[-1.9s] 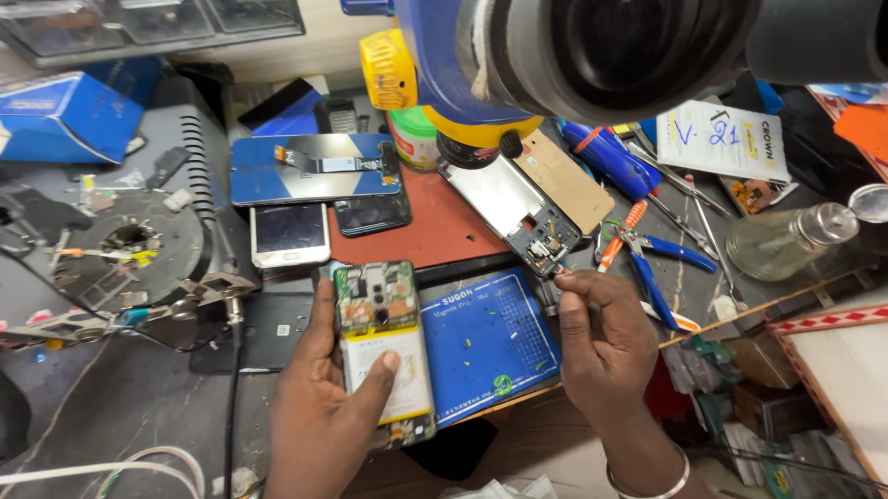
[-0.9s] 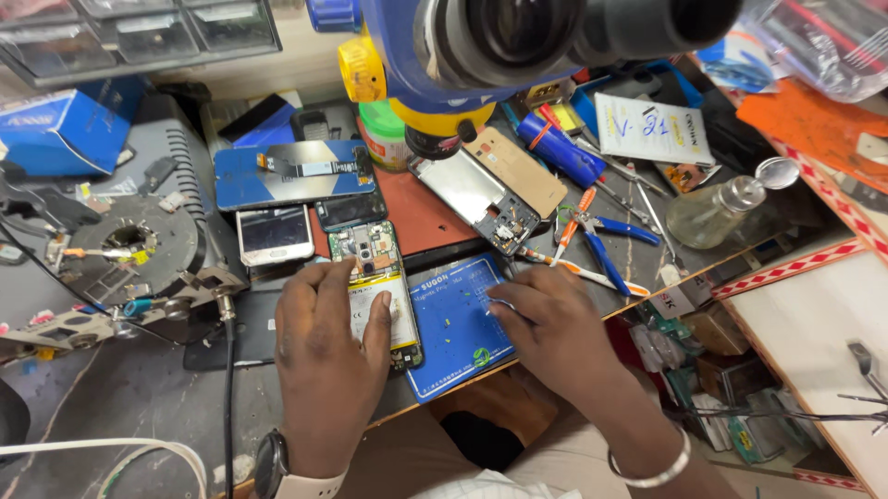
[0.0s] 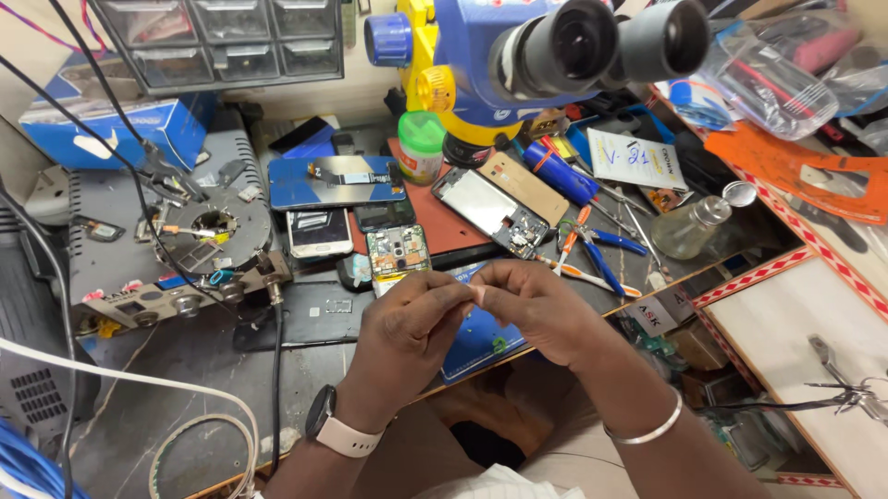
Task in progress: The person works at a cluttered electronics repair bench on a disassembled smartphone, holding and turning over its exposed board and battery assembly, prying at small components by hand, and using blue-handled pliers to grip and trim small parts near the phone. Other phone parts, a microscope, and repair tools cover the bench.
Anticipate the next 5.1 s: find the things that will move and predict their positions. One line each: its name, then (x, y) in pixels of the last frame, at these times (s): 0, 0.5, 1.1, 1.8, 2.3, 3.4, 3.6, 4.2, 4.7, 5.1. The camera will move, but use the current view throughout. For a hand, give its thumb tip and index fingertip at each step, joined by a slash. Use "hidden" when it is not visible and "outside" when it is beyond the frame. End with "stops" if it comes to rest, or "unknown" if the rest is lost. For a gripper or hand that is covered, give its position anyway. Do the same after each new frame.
blue-handled cutting pliers: (598, 247) (598, 247) (598, 247) (598, 247) (598, 247) (618, 212) (590, 280) (477, 403) (474, 406) (470, 413)
tiny thin wire piece: (475, 288) hidden hidden hidden (440, 355) (421, 351) (425, 353) (437, 378) (436, 378) (431, 385)
left hand: (466, 308)/(468, 289) (417, 316)/(407, 313) (341, 340)/(333, 338) (386, 347)/(378, 335) (430, 361)/(428, 356) (415, 355)/(417, 352) (418, 357)/(420, 354) (427, 380)/(424, 379) (427, 385)/(426, 383) (429, 393)/(427, 392)
right hand: (477, 296)/(472, 304) (468, 310)/(460, 300) (465, 310)/(461, 306) (470, 323)/(473, 317) (457, 362)/(458, 347) (613, 223)/(612, 233) (609, 274)/(576, 275) (508, 408)/(468, 402) (502, 407)/(465, 404) (492, 416)/(462, 430)

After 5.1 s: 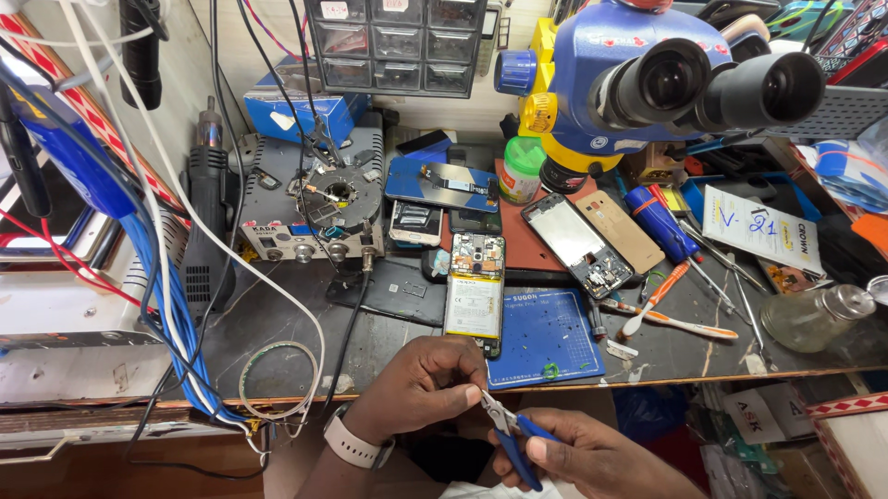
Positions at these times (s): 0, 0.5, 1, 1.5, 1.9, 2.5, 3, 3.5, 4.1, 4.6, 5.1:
blue-handled cutting pliers: (512, 428) (502, 435) (505, 438) (498, 438) stops
right hand: (533, 441)/(501, 448) (528, 440)/(493, 449) (515, 446)/(495, 466) (507, 444)/(489, 466) stops

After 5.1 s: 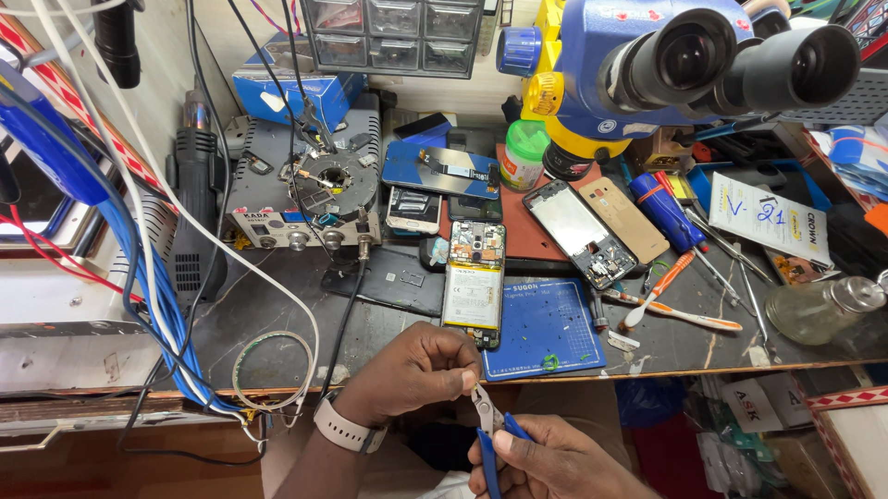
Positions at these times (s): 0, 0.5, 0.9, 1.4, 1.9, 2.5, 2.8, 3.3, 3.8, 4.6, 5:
blue-handled cutting pliers: (494, 424) (497, 425) (496, 424) (495, 422) (497, 412) (500, 414) (500, 412) (502, 408) (496, 409) (511, 436) (518, 441)
tiny thin wire piece: (477, 381) (479, 381) (479, 382) (476, 382) (477, 374) (482, 375) (482, 372) (487, 370) (485, 366) (483, 398) (485, 409)
left hand: (472, 378)/(471, 387) (475, 382)/(469, 387) (475, 382)/(469, 388) (473, 378)/(470, 387) (472, 378)/(474, 381) (477, 381)/(480, 379) (478, 378)/(481, 380) (482, 377)/(484, 374) (478, 369)/(485, 372) (473, 397)/(471, 395) (476, 411)/(474, 407)
right hand: (501, 433)/(485, 454) (502, 433)/(491, 456) (499, 434)/(489, 459) (499, 429)/(493, 458) (498, 422)/(490, 447) (497, 419)/(491, 446) (495, 420)/(491, 445) (499, 413)/(493, 437) (503, 421)/(481, 430) (516, 446)/(513, 484) (521, 448)/(524, 493)

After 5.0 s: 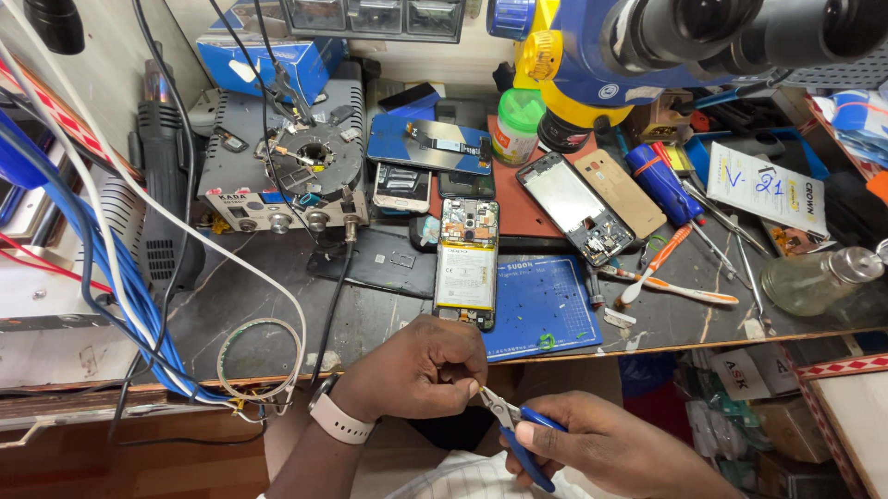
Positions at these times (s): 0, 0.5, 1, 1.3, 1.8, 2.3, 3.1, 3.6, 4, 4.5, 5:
blue-handled cutting pliers: (513, 420) (513, 428) (510, 429) (512, 428) (510, 427) (511, 427) (524, 414) (544, 424) (563, 440) (632, 422) (652, 425)
tiny thin wire piece: (480, 390) (477, 400) (473, 402) (474, 401) (473, 400) (474, 399) (497, 376) (521, 385) (543, 394) (570, 387) (581, 414)
left hand: (471, 392)/(469, 388) (468, 400)/(464, 399) (463, 402)/(461, 401) (465, 400)/(462, 401) (466, 400)/(461, 399) (465, 398)/(461, 397) (495, 392)/(487, 378) (517, 390)/(515, 377) (540, 392)/(539, 381) (563, 384)/(558, 382) (584, 412)/(578, 400)
right hand: (517, 428)/(520, 471) (518, 435)/(523, 474) (518, 432)/(519, 474) (519, 432)/(519, 472) (520, 432)/(518, 467) (513, 430)/(524, 469) (525, 426)/(524, 457) (541, 436)/(539, 458) (561, 456)/(566, 494) (591, 455)/(598, 416) (579, 425)/(601, 410)

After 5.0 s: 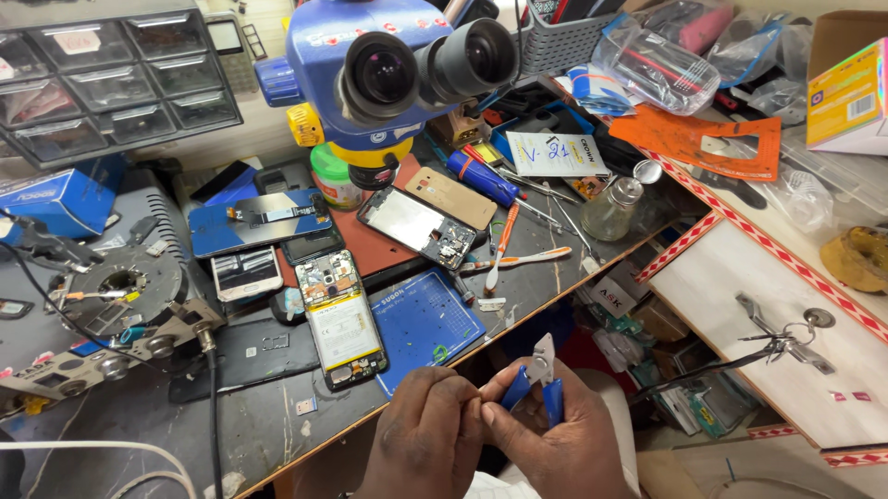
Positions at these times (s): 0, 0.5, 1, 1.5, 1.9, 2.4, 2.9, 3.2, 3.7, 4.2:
blue-handled cutting pliers: (538, 378) (536, 371) (527, 355) (518, 354) (505, 382) (484, 411) stops
tiny thin wire piece: (480, 401) (485, 402) (470, 396) (456, 389) (443, 383) (455, 394) (455, 394) (449, 393) stops
left hand: (477, 399)/(468, 392) (488, 412)/(472, 399) (473, 413)/(464, 405) (441, 395)/(437, 384) (437, 389)/(431, 383) (446, 393)/(442, 395) (447, 395)/(442, 397) (443, 394)/(439, 400) stops
right hand: (486, 410)/(498, 387) (488, 413)/(500, 386) (490, 413)/(495, 376) (490, 415)/(493, 376) (487, 419)/(485, 368) (477, 426)/(483, 368) (479, 415)/(488, 356) (472, 415)/(489, 362) (469, 409)/(487, 367) (475, 419)/(487, 379)

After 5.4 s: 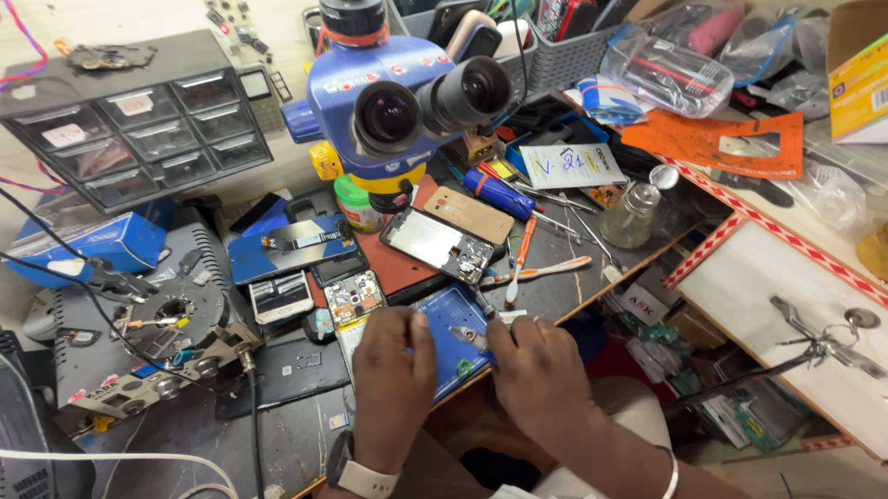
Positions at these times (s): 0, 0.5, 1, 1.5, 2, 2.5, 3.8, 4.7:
blue-handled cutting pliers: (487, 345) (473, 338) (451, 368) (458, 331) (473, 338) (478, 362) (435, 308) (428, 306)
tiny thin wire piece: hidden hidden hidden hidden hidden (438, 392) hidden (410, 402)
left hand: (422, 320)/(416, 327) (397, 352)/(411, 355) (413, 369)/(420, 377) (381, 363)/(398, 372) (404, 383)/(406, 377) (437, 405)/(427, 391) (376, 406)/(384, 408) (409, 400)/(415, 394)
right hand: (502, 356)/(497, 332) (450, 364)/(461, 335) (429, 373)/(430, 357) (441, 350)/(437, 330) (445, 362)/(446, 344) (453, 393)/(451, 375) (431, 322)/(434, 282) (420, 405)/(413, 392)

